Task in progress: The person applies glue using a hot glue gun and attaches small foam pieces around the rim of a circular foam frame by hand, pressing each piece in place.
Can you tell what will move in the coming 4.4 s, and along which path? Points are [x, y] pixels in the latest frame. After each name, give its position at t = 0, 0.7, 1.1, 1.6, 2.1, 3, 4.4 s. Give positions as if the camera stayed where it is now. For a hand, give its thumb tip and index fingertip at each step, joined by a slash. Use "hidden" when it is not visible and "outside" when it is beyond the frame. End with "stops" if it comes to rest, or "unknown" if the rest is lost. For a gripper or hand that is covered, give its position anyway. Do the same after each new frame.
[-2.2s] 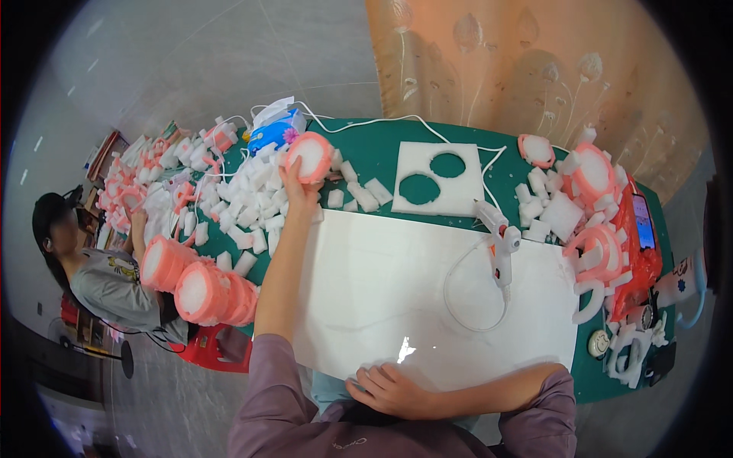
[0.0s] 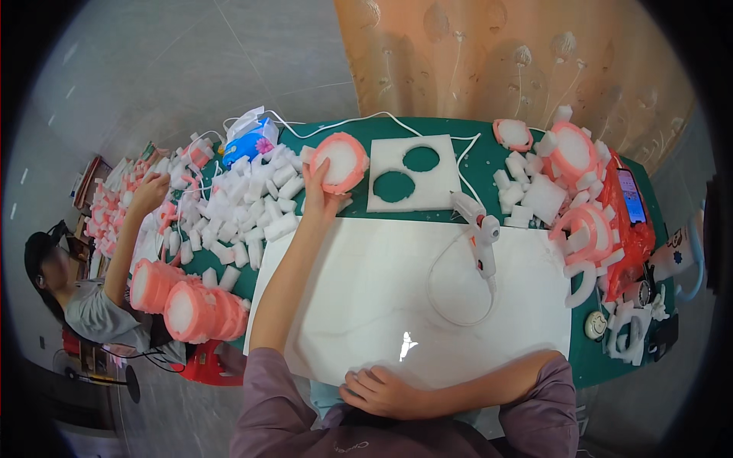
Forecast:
pink and white circular foam frame: [339, 163] [300, 154] [296, 157] [295, 178] [280, 173] [328, 169] [339, 147]
left hand: [325, 160]/[315, 153] [284, 154]/[281, 148] [281, 156]/[277, 148] [283, 175]/[275, 169] [269, 174]/[262, 165] [314, 166]/[304, 157] [332, 142]/[303, 142]

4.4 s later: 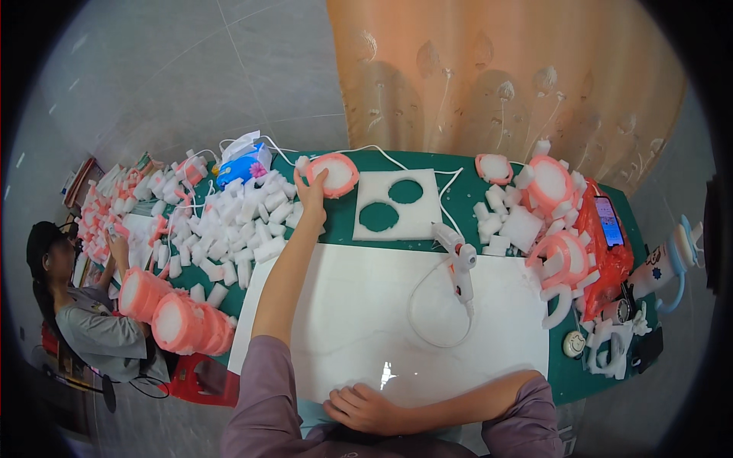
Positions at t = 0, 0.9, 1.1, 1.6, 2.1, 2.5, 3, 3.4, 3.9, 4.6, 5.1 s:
pink and white circular foam frame: [332, 175] [347, 180] [353, 182] [329, 192] [315, 263] [319, 272] [328, 281] stops
left hand: [325, 171]/[298, 168] [341, 175]/[315, 172] [346, 177]/[323, 171] [317, 188]/[297, 173] [313, 264]/[294, 230] [316, 284]/[320, 264] [324, 291]/[346, 292] stops

